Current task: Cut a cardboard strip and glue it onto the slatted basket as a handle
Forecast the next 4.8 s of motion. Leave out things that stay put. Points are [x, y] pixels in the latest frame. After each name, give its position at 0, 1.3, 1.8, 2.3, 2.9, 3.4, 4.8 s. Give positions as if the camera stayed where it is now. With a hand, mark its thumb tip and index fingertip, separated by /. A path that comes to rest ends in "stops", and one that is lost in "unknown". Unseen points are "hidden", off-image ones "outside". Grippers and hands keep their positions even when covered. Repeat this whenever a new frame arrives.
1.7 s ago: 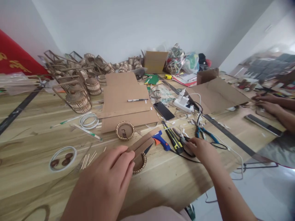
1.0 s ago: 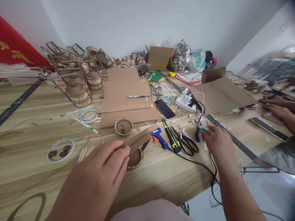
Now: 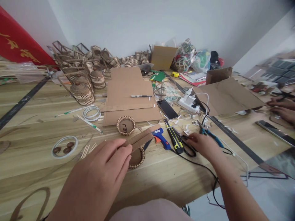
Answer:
black scissors: [187, 146] [188, 174] [184, 174] [180, 189] [178, 190] [174, 191] [178, 185]
long cardboard strip: [138, 137] [139, 137] [143, 133] [146, 128] stops
short cardboard piece: [143, 141] [141, 143] [138, 144] [136, 146] [137, 146] [136, 147] [132, 152]
left hand: [124, 158]/[131, 147] [123, 157]/[131, 150] [123, 157]/[131, 148] [120, 160]/[130, 152] [121, 161]/[130, 152] [117, 162]/[131, 153] [120, 162]/[127, 162]
right hand: [188, 138]/[188, 137] [184, 166]/[164, 166] [182, 170]/[164, 165] [182, 202]/[161, 185] [183, 199]/[156, 185] [179, 200]/[155, 188] [173, 183]/[157, 179]

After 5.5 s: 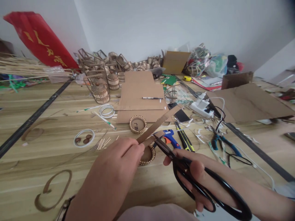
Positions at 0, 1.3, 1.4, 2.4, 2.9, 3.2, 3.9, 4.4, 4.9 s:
black scissors: [194, 176] [190, 174] [190, 174] [183, 176] [181, 169] stops
long cardboard strip: [157, 125] [157, 127] [157, 127] [155, 128] [153, 126] [154, 125] [154, 132] [150, 133] [155, 132]
left hand: [137, 151]/[143, 153] [138, 157]/[145, 157] [138, 157]/[145, 157] unknown

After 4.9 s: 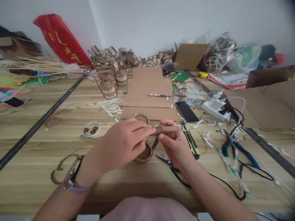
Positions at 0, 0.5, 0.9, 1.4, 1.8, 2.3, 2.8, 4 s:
long cardboard strip: [158, 130] [159, 131] [154, 133] [146, 134] [154, 132] [151, 126] [155, 130] [157, 135]
left hand: [146, 135]/[156, 132] [151, 134]/[150, 141] [149, 134]/[150, 138] [145, 137]/[147, 131] [150, 136]/[159, 131] [153, 113]/[151, 127] [159, 139]/[154, 138] [159, 139]/[152, 142]
right hand: [157, 136]/[162, 123] [172, 136]/[168, 120] [157, 138]/[159, 138] [157, 138]/[158, 138] [157, 139]/[160, 124] [157, 139]/[157, 134] [153, 138]/[154, 136] [154, 140]/[154, 140]

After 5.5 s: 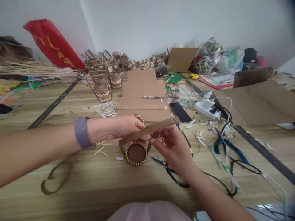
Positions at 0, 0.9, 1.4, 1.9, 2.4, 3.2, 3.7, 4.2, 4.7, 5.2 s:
round slatted basket: [136, 153] [135, 154] [134, 154] [133, 154] [132, 155] [130, 155] [131, 145] stops
long cardboard strip: [147, 130] [148, 134] [147, 136] [146, 138] [144, 139] [141, 137] [141, 123] stops
left hand: [153, 141]/[146, 143] [148, 135]/[141, 139] [145, 138]/[133, 150] [143, 139]/[132, 150] [144, 140]/[133, 151] [141, 133]/[135, 146] [137, 119]/[138, 113] [142, 124]/[144, 121] [142, 124]/[144, 122] [135, 118]/[135, 114]
right hand: [151, 139]/[154, 134] [149, 139]/[158, 126] [150, 139]/[159, 127] [149, 142]/[158, 129] [151, 142]/[154, 139] [150, 139]/[153, 139] [145, 124]/[149, 122] [147, 125]/[150, 124] stops

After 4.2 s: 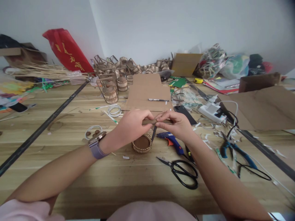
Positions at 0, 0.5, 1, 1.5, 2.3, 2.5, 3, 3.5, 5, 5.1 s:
long cardboard strip: [149, 122] [149, 122] [148, 122] [146, 123] [148, 123] [148, 122] [145, 123] [144, 124] [144, 127] [144, 127]
left hand: [150, 124]/[151, 122] [150, 124]/[151, 122] [144, 118]/[144, 115] [148, 120]/[141, 130] [151, 122]/[146, 130] [151, 122]/[145, 130] [152, 121]/[147, 129] [154, 123]/[151, 129] [155, 124]/[151, 132] [155, 124]/[148, 133]

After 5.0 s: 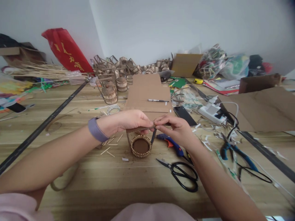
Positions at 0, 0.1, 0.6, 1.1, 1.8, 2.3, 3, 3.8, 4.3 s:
black scissors: [179, 173] [179, 173] [179, 173] [180, 172] [188, 168] [195, 170] [183, 156] stops
long cardboard strip: [144, 128] [144, 129] [142, 130] [141, 130] [143, 131] [144, 132] [145, 134] stops
left hand: [155, 126]/[151, 134] [155, 126]/[148, 135] [157, 129]/[147, 135] [155, 127]/[146, 136] [158, 128]/[148, 136] [158, 128]/[150, 137] [161, 129]/[151, 138] [161, 129]/[155, 139] [160, 129]/[154, 140]
right hand: [155, 127]/[155, 127] [156, 127]/[155, 126] [200, 133]/[196, 133] [183, 165]/[181, 166] [186, 169]/[174, 157] [205, 164]/[177, 159] [181, 142]/[164, 148] [170, 137]/[165, 151] [165, 138]/[164, 152]

